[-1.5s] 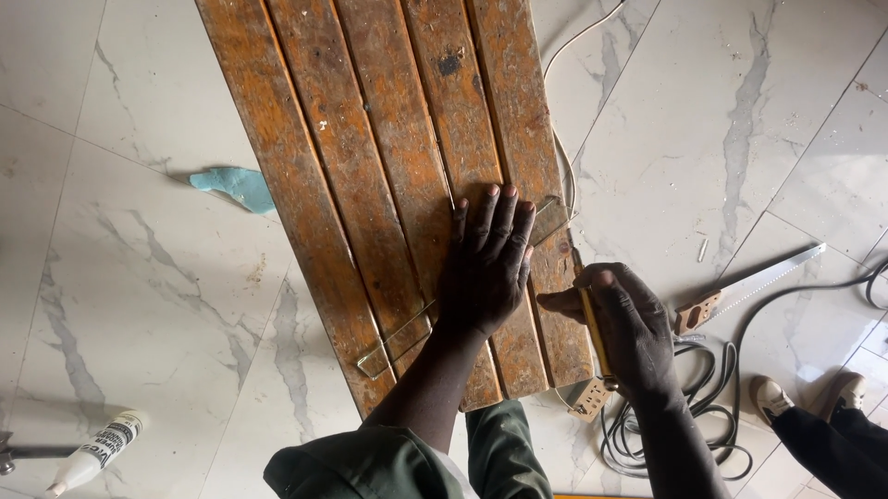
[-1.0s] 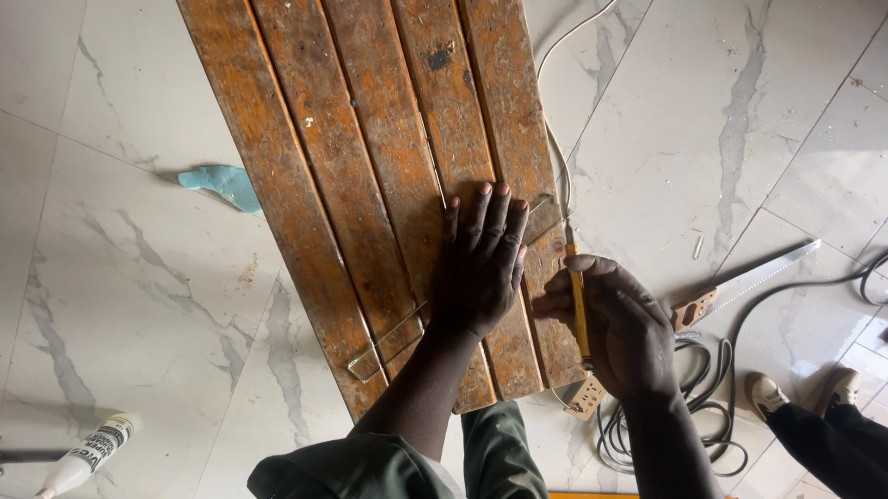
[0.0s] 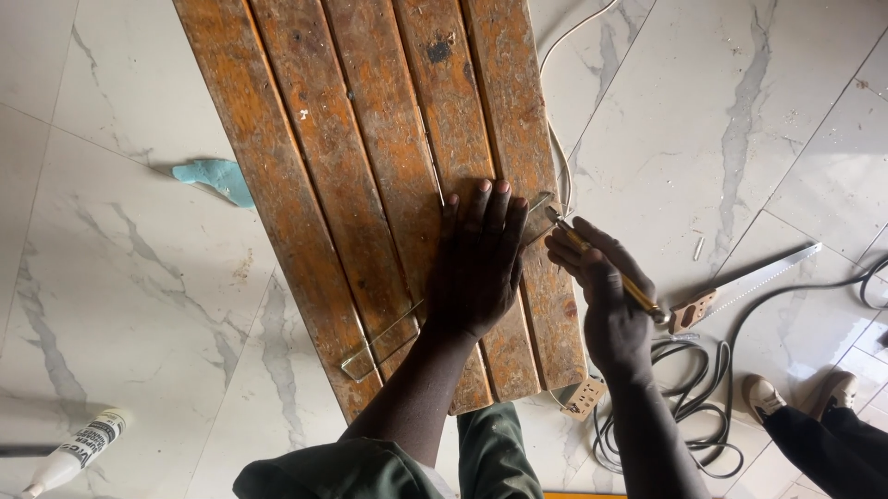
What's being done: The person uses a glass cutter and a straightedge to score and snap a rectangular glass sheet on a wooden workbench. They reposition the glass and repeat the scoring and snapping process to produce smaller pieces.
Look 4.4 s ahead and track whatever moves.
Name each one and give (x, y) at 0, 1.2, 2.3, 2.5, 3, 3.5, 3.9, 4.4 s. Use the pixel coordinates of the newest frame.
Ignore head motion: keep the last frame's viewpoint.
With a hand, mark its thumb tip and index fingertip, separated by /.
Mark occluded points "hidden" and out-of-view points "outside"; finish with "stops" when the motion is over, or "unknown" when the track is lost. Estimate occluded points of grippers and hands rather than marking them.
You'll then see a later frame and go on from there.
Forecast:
yellow-handled glass cutter: (610, 269) (585, 266) (592, 263) (590, 264) (590, 273) (589, 287) (673, 276) (591, 260)
clear glass strip: (451, 286) (451, 286) (451, 286) (451, 286) (451, 286) (451, 286) (465, 285) (502, 294)
left hand: (522, 242)/(525, 198) (523, 248)/(527, 197) (524, 247)/(529, 195) (524, 247)/(530, 196) (526, 245)/(529, 196) (526, 245)/(530, 196) (533, 245)/(539, 193) (584, 230)/(597, 182)
right hand: (590, 249)/(576, 213) (560, 228)/(559, 216) (560, 215)/(556, 222) (558, 218)/(554, 221) (560, 228)/(553, 233) (560, 245)/(556, 248) (628, 237)/(595, 260) (590, 271)/(580, 269)

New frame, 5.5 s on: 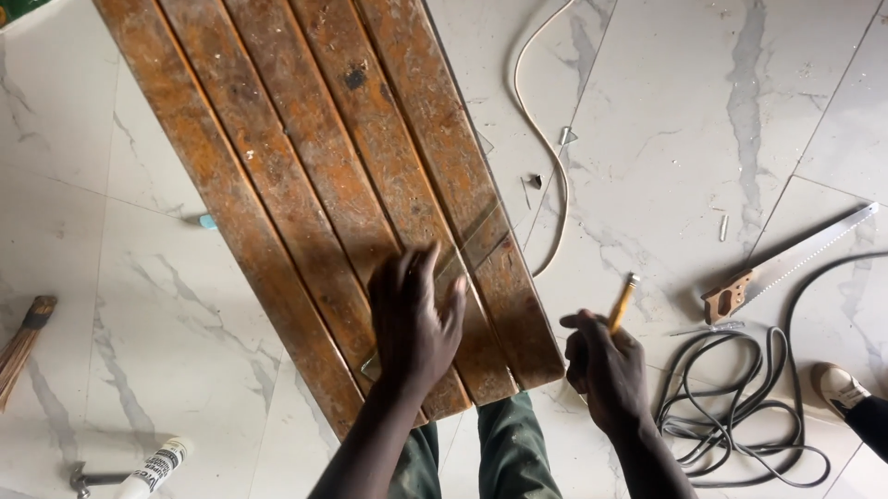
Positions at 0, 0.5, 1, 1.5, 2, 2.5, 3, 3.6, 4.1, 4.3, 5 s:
yellow-handled glass cutter: (616, 316) (570, 355) (480, 343) (461, 306) (452, 302) (450, 306) (458, 291) (462, 294) (455, 297) stops
clear glass strip: (437, 288) (418, 297) (383, 254) (374, 254) (375, 250) stops
left hand: (460, 281)/(437, 244) (415, 317)/(406, 288) (399, 267)/(386, 240) (399, 260)/(390, 234) (402, 257)/(393, 228) (406, 257)/(397, 227) stops
right hand: (584, 313)/(562, 327) (543, 335)/(521, 334) (449, 322)/(451, 302) (433, 285)/(437, 259) (429, 283)/(413, 271) (423, 287)/(420, 252) (423, 276)/(414, 254) (429, 269)/(432, 247) (421, 268)/(419, 249) stops

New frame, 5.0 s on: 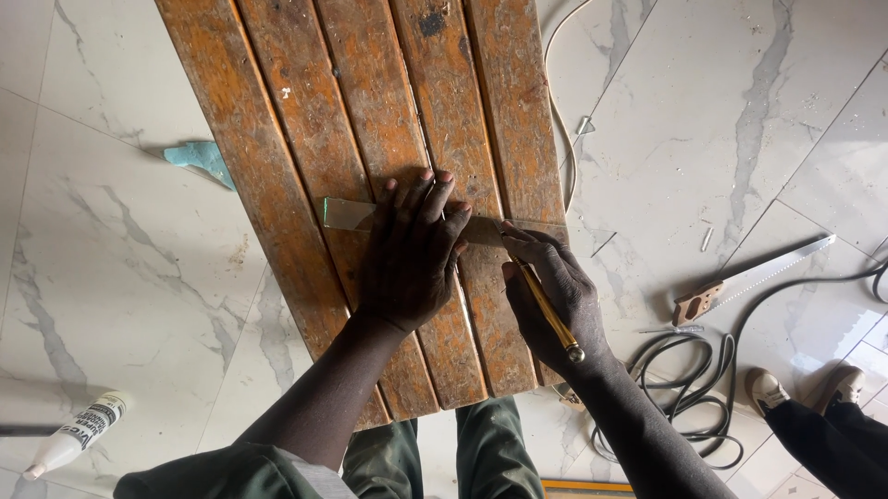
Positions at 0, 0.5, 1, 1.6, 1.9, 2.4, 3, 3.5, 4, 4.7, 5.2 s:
yellow-handled glass cutter: (540, 297) (537, 295) (561, 284) (561, 279) (561, 280) (560, 280) (568, 294) (557, 287) (555, 285) (564, 282) (562, 290)
clear glass strip: (445, 226) (445, 226) (459, 186) (464, 183) (465, 183) (465, 183) (464, 184) (455, 186) (456, 184) (456, 184) (446, 179)
left hand: (469, 239)/(468, 205) (468, 239)/(467, 206) (496, 217)/(498, 188) (504, 207)/(502, 172) (505, 208)/(503, 173) (505, 209)/(504, 172) (524, 224)/(527, 187) (514, 222)/(510, 183) (517, 218)/(512, 181) (513, 216)/(508, 182) (511, 214)/(509, 178)
right hand: (502, 262)/(502, 241) (502, 257)/(498, 239) (523, 250)/(526, 227) (530, 237)/(538, 217) (532, 240)/(540, 218) (534, 240)/(541, 221) (541, 254)/(554, 233) (534, 245)/(543, 232) (538, 243)/(545, 222) (542, 244)/(550, 225) (536, 250)/(547, 229)

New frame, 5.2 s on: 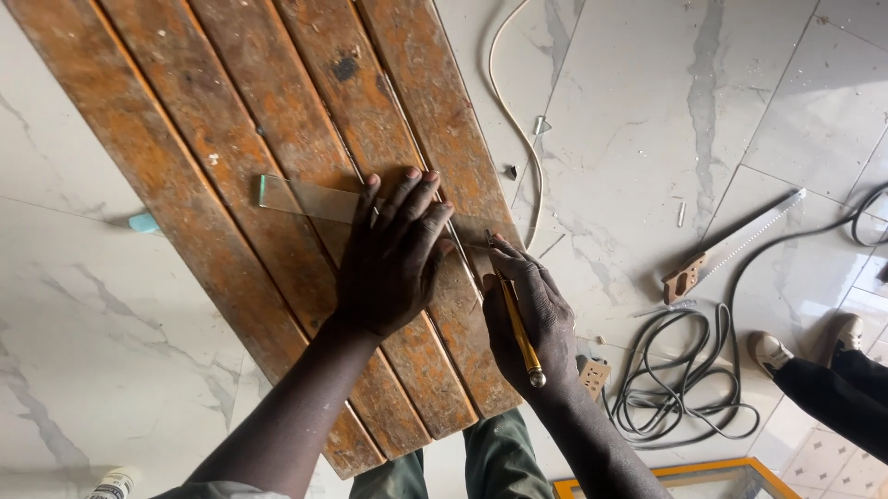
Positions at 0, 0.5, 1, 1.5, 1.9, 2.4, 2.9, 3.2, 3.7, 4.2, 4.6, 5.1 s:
yellow-handled glass cutter: (513, 312) (498, 294) (506, 288) (502, 290) (507, 290) (511, 286) (508, 283) (509, 282) (503, 284) (497, 279) (494, 279) (492, 286)
right hand: (482, 275)/(489, 253) (472, 254)/(473, 232) (485, 250)/(481, 233) (476, 248)/(472, 229) (476, 248)/(470, 234) (477, 248)/(472, 232) (476, 243)/(469, 228) (476, 242)/(471, 228) (470, 244)/(465, 229) (466, 239)/(461, 232) (461, 237)/(458, 232) (461, 243)/(458, 243)

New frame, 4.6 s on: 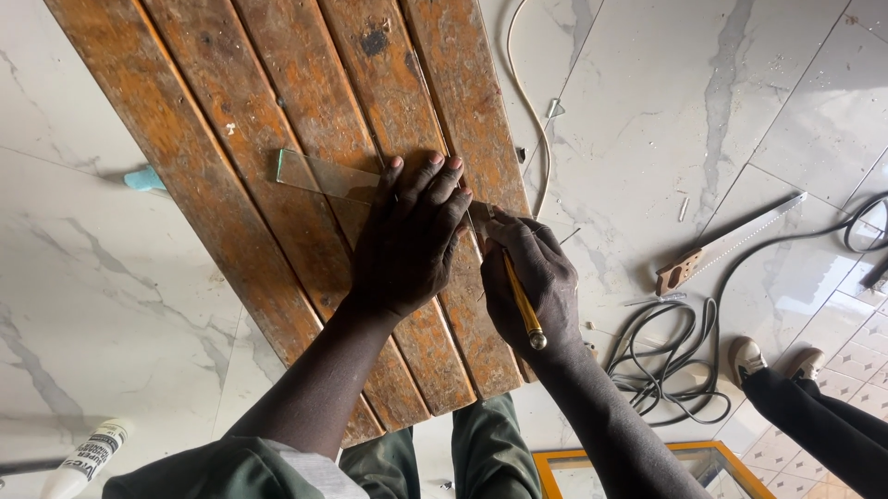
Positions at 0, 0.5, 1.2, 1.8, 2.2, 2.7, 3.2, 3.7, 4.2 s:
yellow-handled glass cutter: (515, 280) (512, 286) (513, 298) (510, 310) (544, 324) (606, 282) (568, 269) (573, 262) (572, 260)
clear glass strip: (400, 197) (400, 197) (400, 197) (400, 197) (400, 197) (433, 209) (450, 194) (482, 214) (477, 210)
left hand: (473, 222)/(469, 189) (471, 221)/(464, 189) (470, 221)/(464, 190) (468, 221)/(463, 191) (462, 221)/(464, 193) (510, 232)/(499, 204) (593, 249)/(572, 229) (616, 237)/(603, 232) (617, 229)/(604, 234)
right hand: (485, 235)/(482, 231) (484, 241)/(481, 241) (487, 255)/(485, 251) (484, 266)/(483, 264) (507, 299)/(496, 286) (587, 299)/(587, 289) (566, 288)/(560, 279) (573, 278)/(565, 263) (572, 279)/(565, 265)

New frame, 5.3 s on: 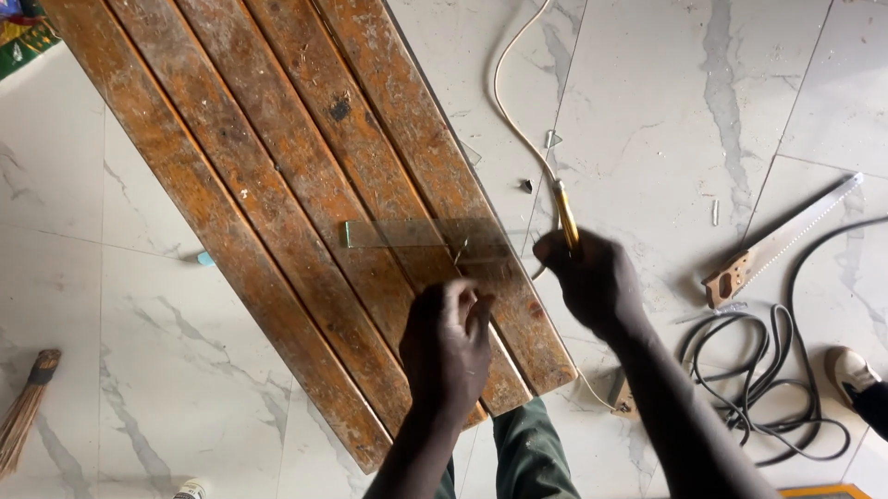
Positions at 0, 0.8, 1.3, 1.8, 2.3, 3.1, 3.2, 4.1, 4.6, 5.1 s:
yellow-handled glass cutter: (569, 229) (560, 224) (568, 237) (560, 331) (550, 244) (541, 206) (536, 210) (602, 232) (556, 251) (535, 262)
clear glass strip: (444, 237) (433, 230) (455, 244) (514, 328) (532, 240) (490, 239) (489, 238) (492, 232) (486, 232) (495, 233)
left hand: (491, 296)/(477, 283) (485, 241)/(486, 233) (482, 275)/(473, 247) (488, 304)/(487, 306) (480, 276)/(485, 268) (473, 254)/(467, 233) (476, 252)/(471, 231) (473, 243)/(473, 234) (473, 233)/(471, 231) (473, 235)/(468, 232)
right hand: (539, 245)/(541, 252) (529, 247)/(532, 248) (537, 271)/(538, 276) (516, 342)/(518, 345) (496, 271)/(504, 269) (493, 235)/(502, 234) (493, 237)/(502, 237) (578, 212)/(556, 230) (532, 238)/(528, 218) (518, 254)/(515, 234)

